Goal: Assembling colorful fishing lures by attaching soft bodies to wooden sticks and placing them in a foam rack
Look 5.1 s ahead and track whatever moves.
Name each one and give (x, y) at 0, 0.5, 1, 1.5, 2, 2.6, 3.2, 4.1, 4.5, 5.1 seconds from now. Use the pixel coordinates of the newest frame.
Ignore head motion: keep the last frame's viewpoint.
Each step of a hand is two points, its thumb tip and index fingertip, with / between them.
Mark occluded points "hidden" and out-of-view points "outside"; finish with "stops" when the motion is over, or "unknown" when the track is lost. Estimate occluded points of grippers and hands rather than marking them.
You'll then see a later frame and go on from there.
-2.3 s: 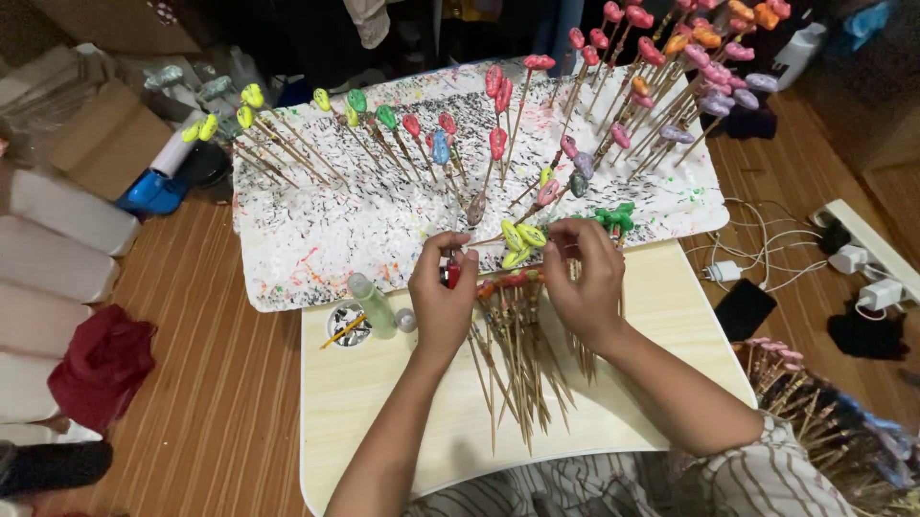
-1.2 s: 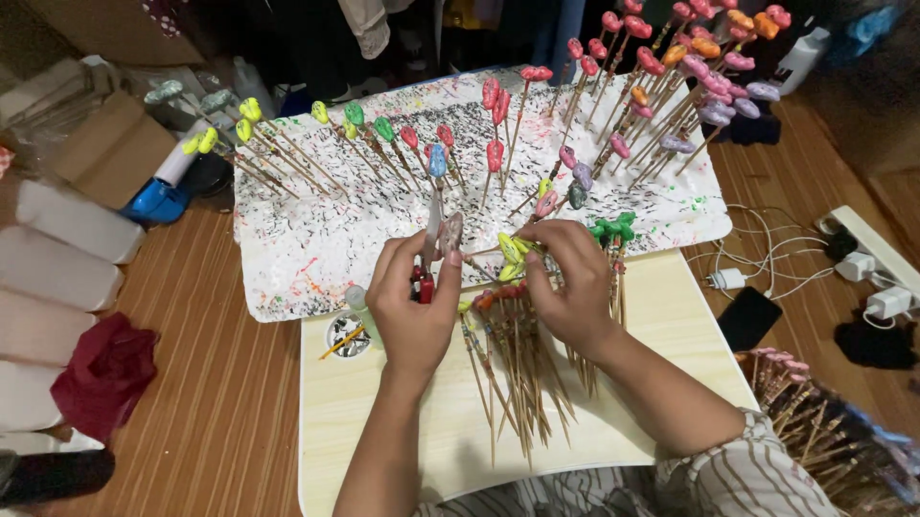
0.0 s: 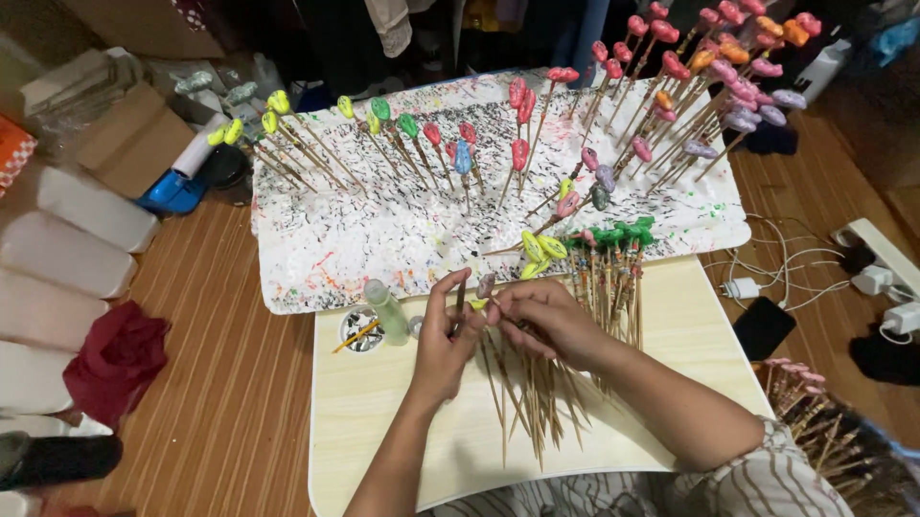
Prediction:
red-handled knife: (459, 309) (462, 322) (462, 323) (463, 325) (461, 327) (475, 327) (471, 326) (466, 329) (478, 326) (478, 320)
wooden stick with mauve lure body: (492, 299) (558, 348) (557, 347) (557, 348) (549, 359) (574, 353) (521, 337) (516, 340) (525, 329) (569, 361)
left hand: (481, 309)/(465, 271) (478, 320)/(475, 286) (478, 320)/(477, 292) (479, 319)/(476, 292) (477, 319)/(468, 303) (482, 335)/(489, 295) (491, 327)/(481, 312) (482, 325)/(473, 305) (485, 328)/(489, 294) (478, 326)/(491, 291)
right hand: (506, 305)/(502, 312) (513, 305)/(500, 308) (509, 312)/(501, 314) (509, 316)/(499, 319) (493, 340)/(482, 336) (528, 310)/(516, 334) (495, 344)/(495, 355) (485, 341)/(482, 354) (506, 336)/(503, 340) (512, 321)/(509, 334)

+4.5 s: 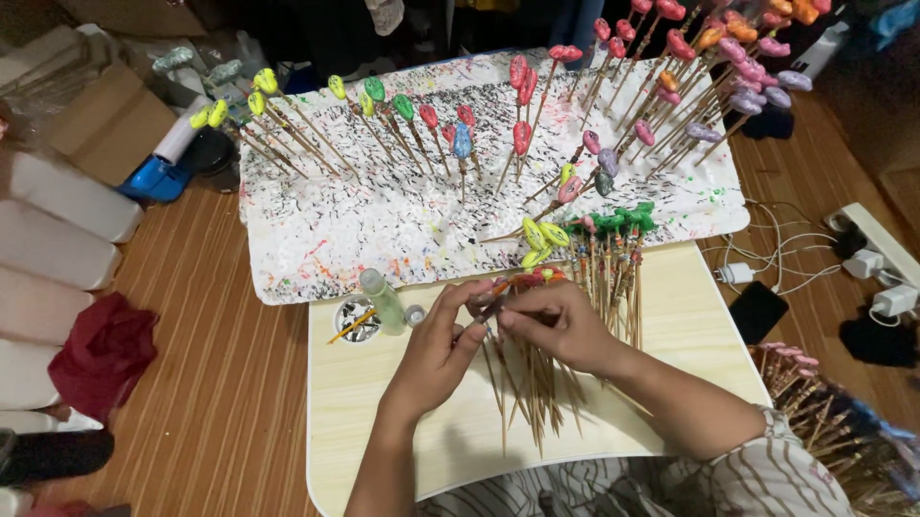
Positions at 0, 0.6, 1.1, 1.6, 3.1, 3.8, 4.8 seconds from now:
red-handled knife: (479, 316) (478, 310) (477, 308) (477, 309) (477, 309) (476, 312) (459, 321)
wooden stick with mauve lure body: (526, 319) (571, 351) (578, 355) (578, 350) (521, 320) (510, 336) (509, 333)
left hand: (485, 318)/(489, 283) (478, 316)/(491, 279) (477, 314)/(486, 273) (477, 310)/(482, 271) (474, 324)/(462, 263) (481, 318)/(467, 254) (481, 296)/(474, 297)
right hand: (506, 325)/(503, 330) (512, 310)/(509, 323) (518, 299)/(512, 312) (516, 304)/(504, 314) (509, 326)/(498, 319) (492, 341)/(483, 340) (493, 316)/(476, 306)

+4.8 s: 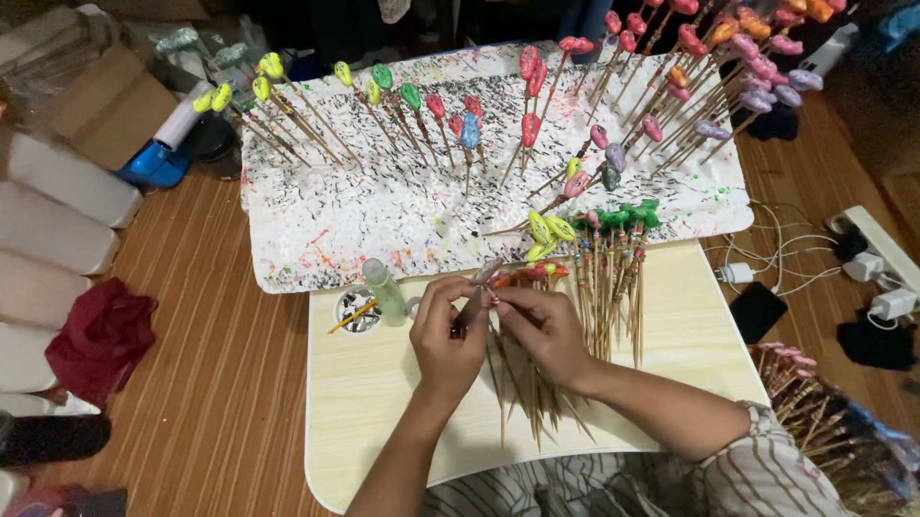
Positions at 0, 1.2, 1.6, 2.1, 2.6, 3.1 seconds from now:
right hand: (499, 310)/(482, 300) (504, 308)/(488, 299) (499, 316)/(496, 305) (507, 302)/(513, 296) (496, 314)/(501, 311) (493, 319)/(497, 312)

